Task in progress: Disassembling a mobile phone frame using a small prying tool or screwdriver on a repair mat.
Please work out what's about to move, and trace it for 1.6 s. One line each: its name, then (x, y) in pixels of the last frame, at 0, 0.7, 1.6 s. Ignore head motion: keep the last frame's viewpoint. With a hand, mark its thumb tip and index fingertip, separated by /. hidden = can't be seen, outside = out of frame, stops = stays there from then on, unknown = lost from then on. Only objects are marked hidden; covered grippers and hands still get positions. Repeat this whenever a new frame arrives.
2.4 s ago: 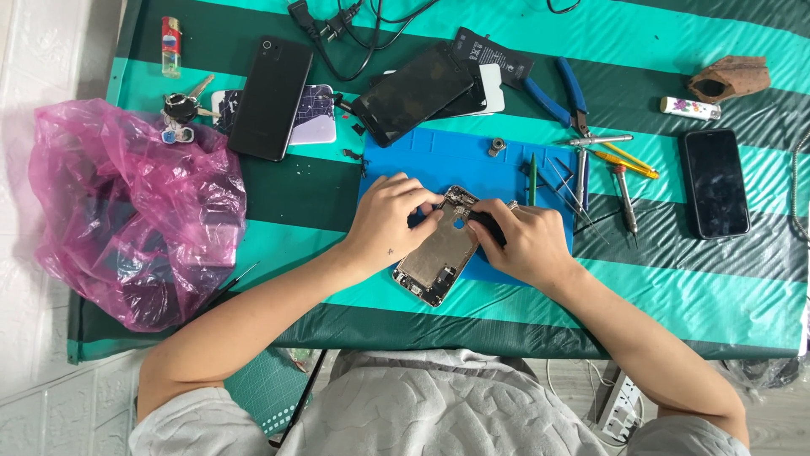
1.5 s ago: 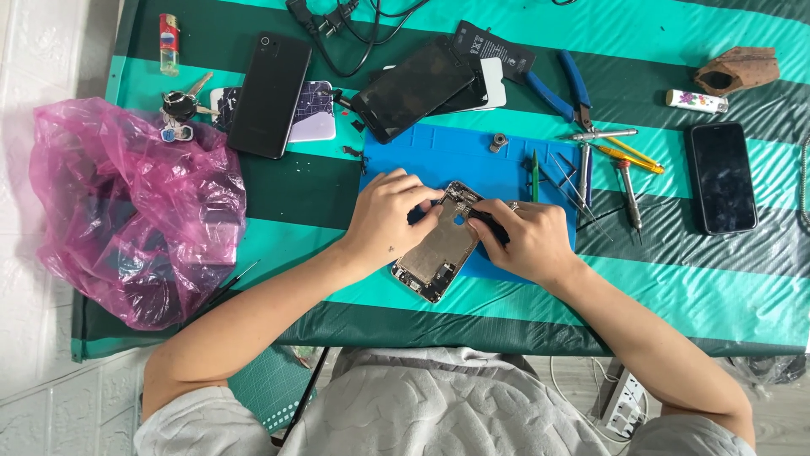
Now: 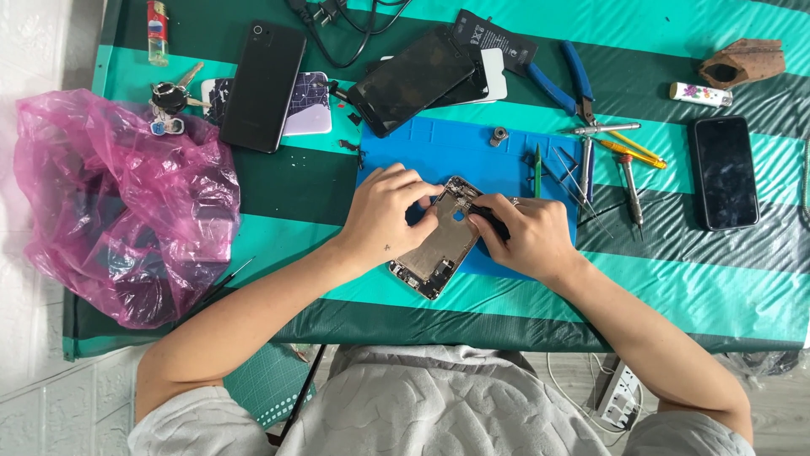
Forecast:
left hand: (430, 207)/(441, 195) (429, 204)/(440, 194) (434, 197)/(453, 178)

